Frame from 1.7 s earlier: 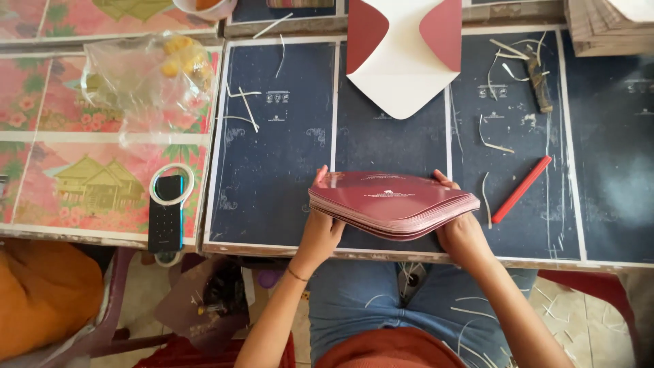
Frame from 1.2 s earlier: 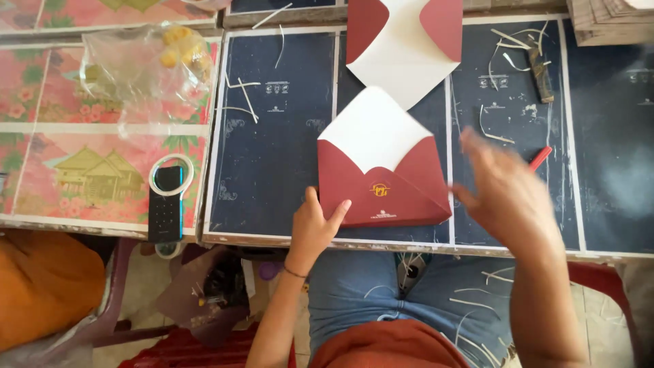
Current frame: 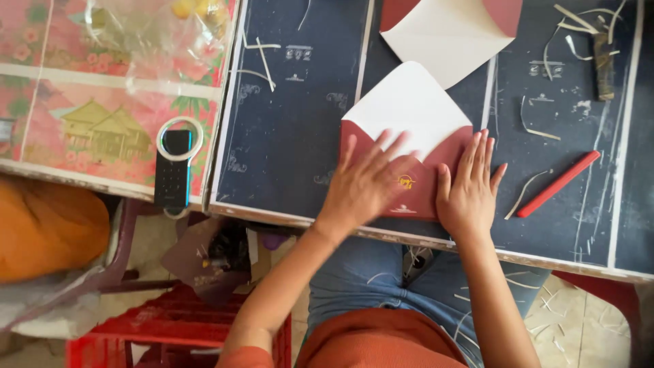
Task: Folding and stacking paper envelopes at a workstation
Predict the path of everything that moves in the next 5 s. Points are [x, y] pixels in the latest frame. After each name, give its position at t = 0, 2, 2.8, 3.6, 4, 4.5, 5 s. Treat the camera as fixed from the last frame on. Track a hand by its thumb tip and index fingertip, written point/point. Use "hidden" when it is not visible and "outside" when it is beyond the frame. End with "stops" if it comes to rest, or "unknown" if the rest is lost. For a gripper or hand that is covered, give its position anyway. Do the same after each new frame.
stack of folded maroon envelopes: [406, 151] outside hidden hidden hidden hidden hidden
stack of unfolded white and maroon envelopes: [450, 26] hidden outside [436, 19] [433, 32] [431, 46] [427, 65]
red stick tool: [558, 184] [558, 184] [558, 184] outside outside outside outside
left hand: [409, 185]/[414, 145] [119, 363]/outside outside [459, 1]/outside [453, 51]/[448, 18] [449, 63]/[447, 26] [440, 92]/[437, 56]
right hand: [441, 166]/[477, 137] [443, 167]/[450, 139] [581, 200]/[552, 160] outside outside outside [476, 28]/[476, 6]

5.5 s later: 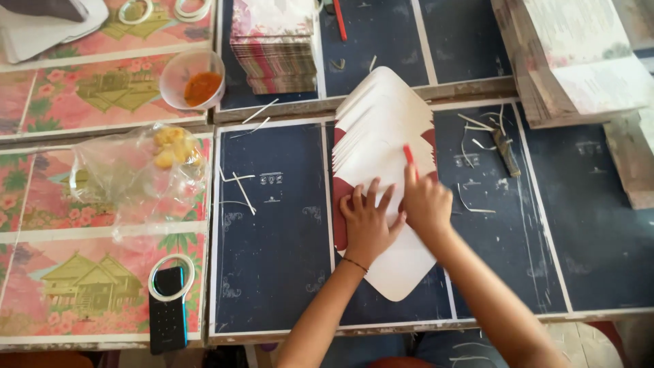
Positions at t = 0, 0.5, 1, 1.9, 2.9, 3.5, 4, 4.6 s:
stack of unfolded white and maroon envelopes: [386, 186] [383, 191] [382, 199] [384, 202] [382, 212] stops
red stick tool: [410, 158] [413, 169] [403, 182] [365, 135] [419, 157] [364, 155] [410, 202] [426, 194]
left hand: [401, 214]/[394, 186] [402, 223]/[392, 197] [402, 239]/[391, 210] [404, 248]/[391, 220] [402, 266]/[391, 236] [399, 277]/[386, 245] [399, 271]/[390, 238] [399, 266]/[392, 236]
right hand: [411, 185]/[411, 164] [425, 189]/[409, 156] [407, 209]/[399, 178] [368, 143]/[371, 139] [422, 175]/[426, 170] [370, 170]/[368, 162] [417, 223]/[421, 217] [426, 215]/[429, 204]

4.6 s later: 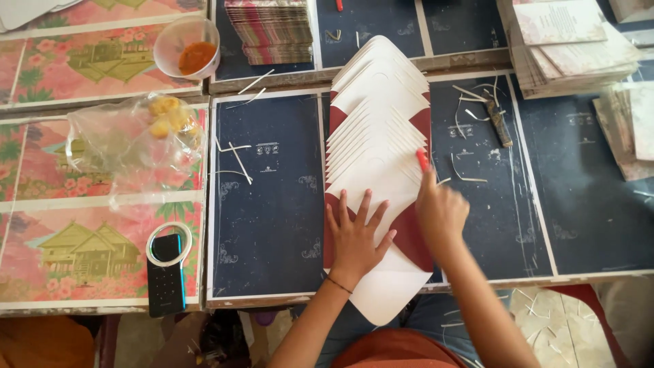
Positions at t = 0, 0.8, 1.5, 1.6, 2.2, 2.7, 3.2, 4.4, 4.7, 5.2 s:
stack of unfolded white and maroon envelopes: [378, 181] [377, 189] [379, 171] [380, 170] [381, 172] [381, 176] [379, 177] [380, 173] [389, 192] [388, 208]
red stick tool: [423, 163] [372, 90] [376, 55] [366, 58] [419, 90] [363, 85] [388, 79] [372, 49] [365, 95] [404, 101]
left hand: [396, 231]/[389, 203] [393, 221]/[382, 192] [397, 193]/[385, 165] [397, 193]/[386, 165] [399, 198]/[387, 171] [398, 201]/[387, 172] [395, 202]/[385, 176] [390, 182]/[384, 144] [403, 215]/[394, 172] [401, 232]/[393, 189]
right hand: [422, 182]/[426, 172] [381, 103]/[384, 94] [377, 72]/[380, 54] [378, 65]/[375, 57] [426, 103]/[424, 98] [371, 93]/[358, 83] [389, 98]/[395, 86] [380, 53]/[378, 54] [374, 105]/[373, 99] [409, 115]/[411, 109]

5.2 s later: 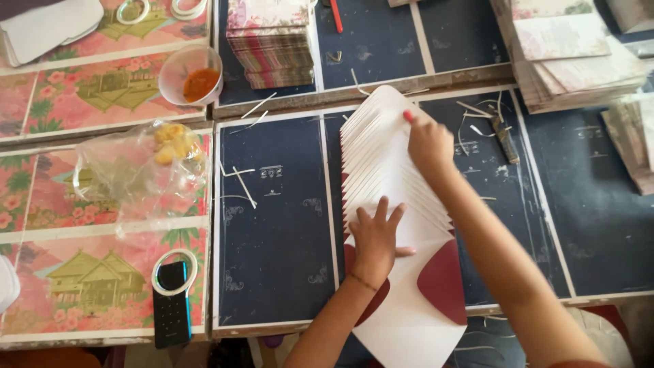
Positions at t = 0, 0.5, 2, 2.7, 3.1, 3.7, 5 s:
stack of unfolded white and maroon envelopes: [399, 227] [398, 234] [400, 240] [398, 242] [401, 241] [402, 240] [405, 254]
red stick tool: [410, 118] [421, 125] [373, 191] [390, 201] [385, 156] [383, 144] [403, 191]
left hand: [413, 253]/[403, 208] [413, 262]/[400, 218] [417, 284]/[401, 239] [419, 290]/[405, 245] [419, 291]/[405, 246] [421, 286]/[407, 241] [422, 306]/[411, 258]
right hand: [416, 131]/[417, 125] [427, 140]/[433, 131] [387, 209]/[378, 193] [407, 210]/[399, 203] [391, 170]/[392, 160] [395, 156]/[397, 151] [417, 207]/[413, 200]

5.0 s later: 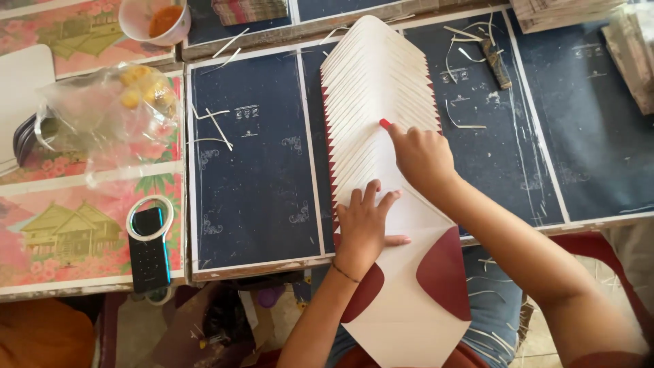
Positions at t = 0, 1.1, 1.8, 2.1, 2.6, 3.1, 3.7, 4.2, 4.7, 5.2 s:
stack of unfolded white and maroon envelopes: [391, 192] [390, 192] [394, 194] [391, 197] [391, 203] [391, 206] [389, 198] [391, 177] [390, 124] [389, 135]
red stick tool: [388, 127] [410, 70] [362, 112] [414, 73] [420, 123] [415, 156] [417, 44] [419, 1] outside [396, 26]
left hand: [409, 243]/[398, 195] [393, 217]/[407, 153] [394, 220]/[405, 166] [393, 218]/[407, 157] [394, 221]/[407, 162] [392, 232]/[406, 170] [390, 233]/[393, 156] [397, 220]/[393, 137] [397, 159]/[390, 79] [395, 159]/[389, 83]
right hand: [404, 143]/[399, 137] [409, 84]/[418, 82] [368, 120]/[370, 119] [422, 78]/[423, 77] [431, 134]/[430, 130] [424, 169]/[415, 153] [408, 63]/[421, 57] [404, 44]/[427, 14] outside [410, 53]/[391, 24]

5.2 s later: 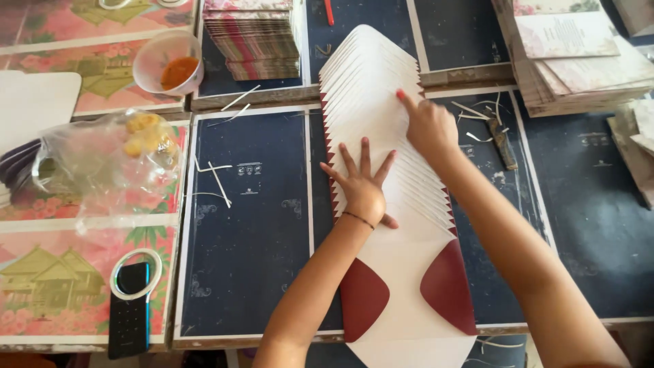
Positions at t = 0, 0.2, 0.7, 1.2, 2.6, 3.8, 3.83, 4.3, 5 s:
red stick tool: [404, 98] [405, 152] [417, 153] [375, 111] [481, 208] [538, 241] stops
dark tape-wrapped cutter: [503, 144] [503, 144] [503, 144] [503, 144] [503, 144] [476, 224] [464, 232] [439, 235] [433, 90]
left hand: [395, 230]/[394, 153] [396, 233]/[395, 157] [396, 239]/[393, 162] [398, 239]/[394, 166] [398, 248]/[393, 169] [439, 293]/[402, 238] [438, 294]/[402, 238] [436, 295]/[403, 241] [428, 292]/[402, 237]
right hand: [416, 121]/[399, 92] [415, 175]/[403, 157] [425, 170]/[424, 168] [381, 124]/[378, 118] [492, 229]/[482, 212] [475, 243]/[475, 217] [466, 250]/[466, 226] [434, 249]/[437, 230] [445, 107]/[447, 80]

